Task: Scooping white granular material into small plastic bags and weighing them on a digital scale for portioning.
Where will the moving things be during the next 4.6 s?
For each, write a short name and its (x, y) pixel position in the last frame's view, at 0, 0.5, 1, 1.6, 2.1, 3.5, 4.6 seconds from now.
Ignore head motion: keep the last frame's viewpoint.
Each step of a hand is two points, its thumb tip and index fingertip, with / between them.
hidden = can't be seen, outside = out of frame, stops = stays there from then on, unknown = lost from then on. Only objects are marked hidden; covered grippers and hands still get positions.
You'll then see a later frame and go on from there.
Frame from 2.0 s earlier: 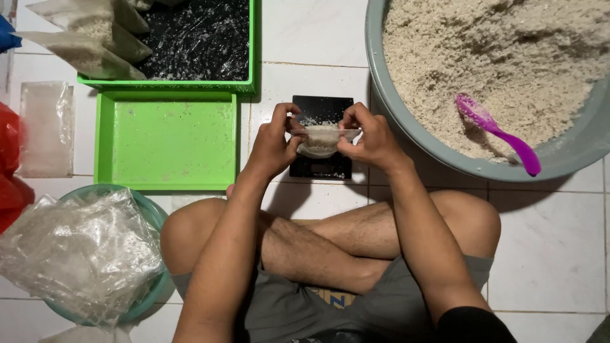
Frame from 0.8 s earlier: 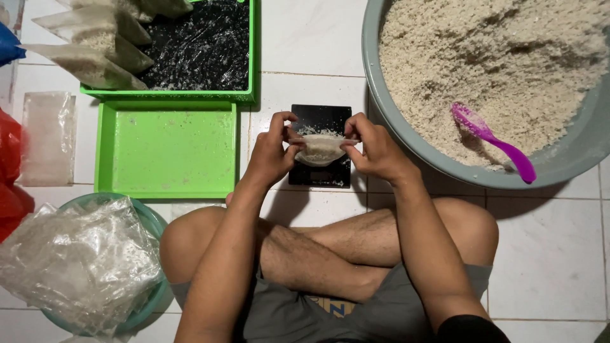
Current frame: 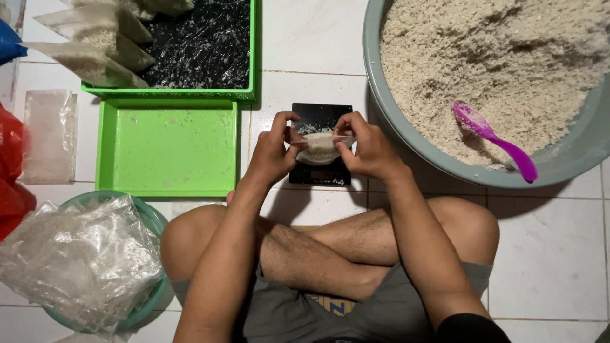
small clear plastic bag of granules: (319, 148) (320, 149) (318, 151) (318, 150) (318, 150) (496, 78) (496, 82)
left hand: (304, 145)/(298, 121) (301, 146)/(295, 122) (300, 147)/(301, 126) (299, 148)/(302, 126) (301, 146)/(299, 123) (430, 115)/(451, 55) (428, 111)/(457, 53)
right hand: (338, 145)/(338, 127) (349, 144)/(342, 121) (341, 149)/(334, 129) (337, 151)/(327, 127) (336, 151)/(329, 124) (552, 118)/(564, 123) (531, 115)/(538, 116)

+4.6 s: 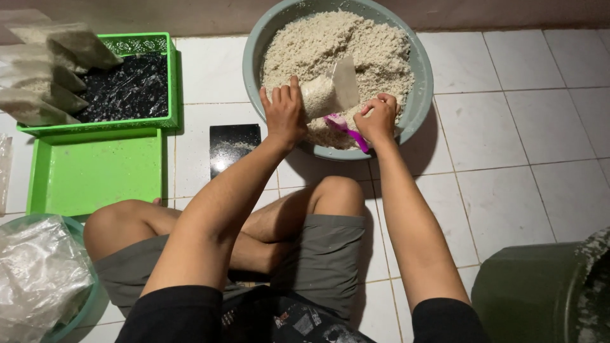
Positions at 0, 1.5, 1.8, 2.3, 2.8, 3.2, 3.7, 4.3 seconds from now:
small clear plastic bag of granules: (325, 92) (332, 102) (336, 105) (333, 81) (333, 103) (326, 108) (331, 108) (317, 99)
left hand: (294, 119)/(293, 75) (305, 109)/(305, 78) (305, 108)/(310, 81) (313, 86)/(332, 92) (312, 100)/(333, 108) (308, 106)/(324, 113) (314, 113)/(330, 112) (310, 141)/(282, 89)
right hand: (360, 115)/(364, 115) (365, 97)/(373, 89) (368, 109)/(399, 63) (380, 108)/(392, 110) (362, 115)/(384, 81) (360, 108)/(367, 85) (374, 89)/(405, 62) (350, 92)/(366, 77)

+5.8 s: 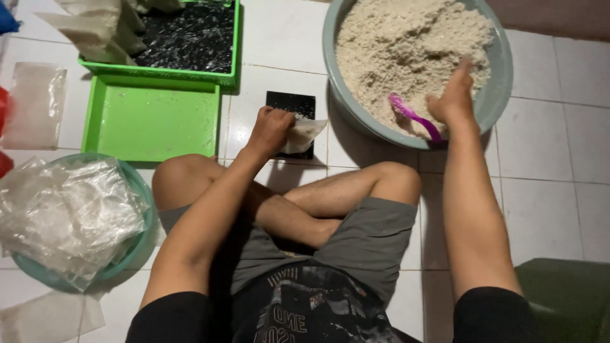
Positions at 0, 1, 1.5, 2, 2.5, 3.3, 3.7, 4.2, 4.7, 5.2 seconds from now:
small clear plastic bag of granules: (302, 134) (498, 74) (486, 82) (477, 84) (461, 52) (459, 57) (471, 75) (396, 118) (320, 148) (240, 102)
left hand: (286, 125)/(291, 124) (495, 79)/(482, 53) (435, 85)/(428, 87) (470, 86)/(466, 60) (461, 81)/(443, 64) (461, 44)/(454, 47) (417, 96)/(418, 75) (379, 86)/(382, 51) (292, 127)/(302, 96) (236, 91)/(238, 77)
right hand: (431, 98)/(469, 59) (516, 92)/(481, 82) (544, 78)/(512, 89) (506, 87)/(476, 93) (502, 51)/(478, 58) (473, 59)/(445, 62) (497, 74)/(472, 65) (417, 139)/(389, 120) (351, 147)/(347, 156) (326, 182)/(323, 164)

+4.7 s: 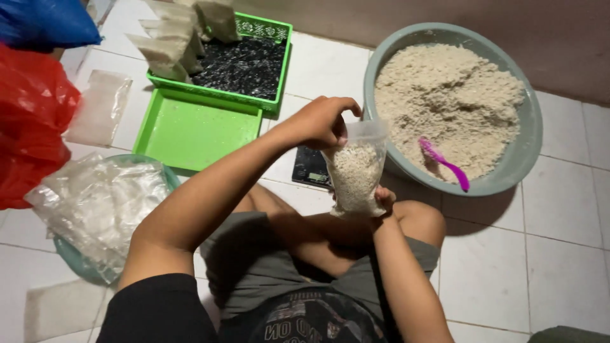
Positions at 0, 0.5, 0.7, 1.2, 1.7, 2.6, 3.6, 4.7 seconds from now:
small clear plastic bag of granules: (357, 170) (292, 118) (274, 91) (240, 33) (225, 27) (226, 37) stops
small clear plastic bag: hidden hidden hidden hidden hidden hidden (118, 200) (144, 105)
left hand: (342, 143)/(355, 117) (289, 106)/(294, 94) (266, 83)/(277, 61) (235, 4)/(237, 14) (209, 7)/outside (486, 92)/(482, 110) (178, 180)/(132, 174) (188, 118)/(101, 108)
right hand: (385, 174)/(380, 182) (359, 202)/(358, 185) (347, 217)/(348, 199) (341, 221)/(342, 205) (340, 213)/(341, 198) (475, 108)/(468, 101) (367, 198)/(375, 181) (363, 218)/(372, 197)

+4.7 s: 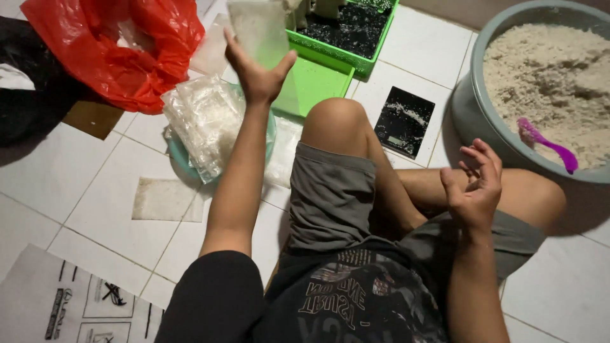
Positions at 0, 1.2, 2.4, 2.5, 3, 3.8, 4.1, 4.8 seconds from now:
small clear plastic bag: (259, 33) (423, 100) (428, 112) (429, 107) (460, 88) (558, 82) stops
magenta plastic scoop: (547, 144) (547, 144) (547, 144) (547, 144) (547, 144) (549, 141) outside (563, 149)
left hand: (291, 53)/(227, 30) (425, 128)/(395, 81) (432, 133)/(443, 81) (432, 126)/(443, 75) (462, 124)/(470, 61) (546, 114)/(571, 51) (556, 113)/(566, 46) (552, 112)/(567, 49)
right hand: (446, 172)/(463, 152) (441, 122)/(441, 120) (411, 166)/(440, 111) (414, 163)/(445, 109) (428, 164)/(465, 111) (566, 164)/(556, 159) outside (570, 154)/(571, 162)

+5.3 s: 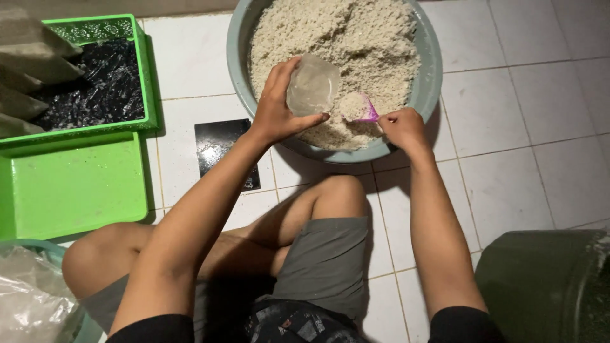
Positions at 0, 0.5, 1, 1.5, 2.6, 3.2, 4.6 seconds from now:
small clear plastic bag: (312, 88) (335, 77) (336, 74) (326, 80) (322, 86) (330, 90) (328, 83)
magenta plastic scoop: (373, 114) (417, 82) (381, 69) (356, 127) (376, 114) (383, 106) (394, 121)
left hand: (326, 117)/(302, 58) (341, 108)/(319, 50) (342, 107)/(323, 49) (337, 107)/(312, 53) (331, 115)/(293, 48) (345, 122)/(301, 58) (338, 112)/(297, 53)
right hand: (382, 120)/(385, 122) (430, 93)/(429, 86) (395, 92)/(399, 94) (371, 135)/(369, 138) (388, 122)/(387, 123) (394, 114)/(391, 119) (408, 128)/(423, 123)

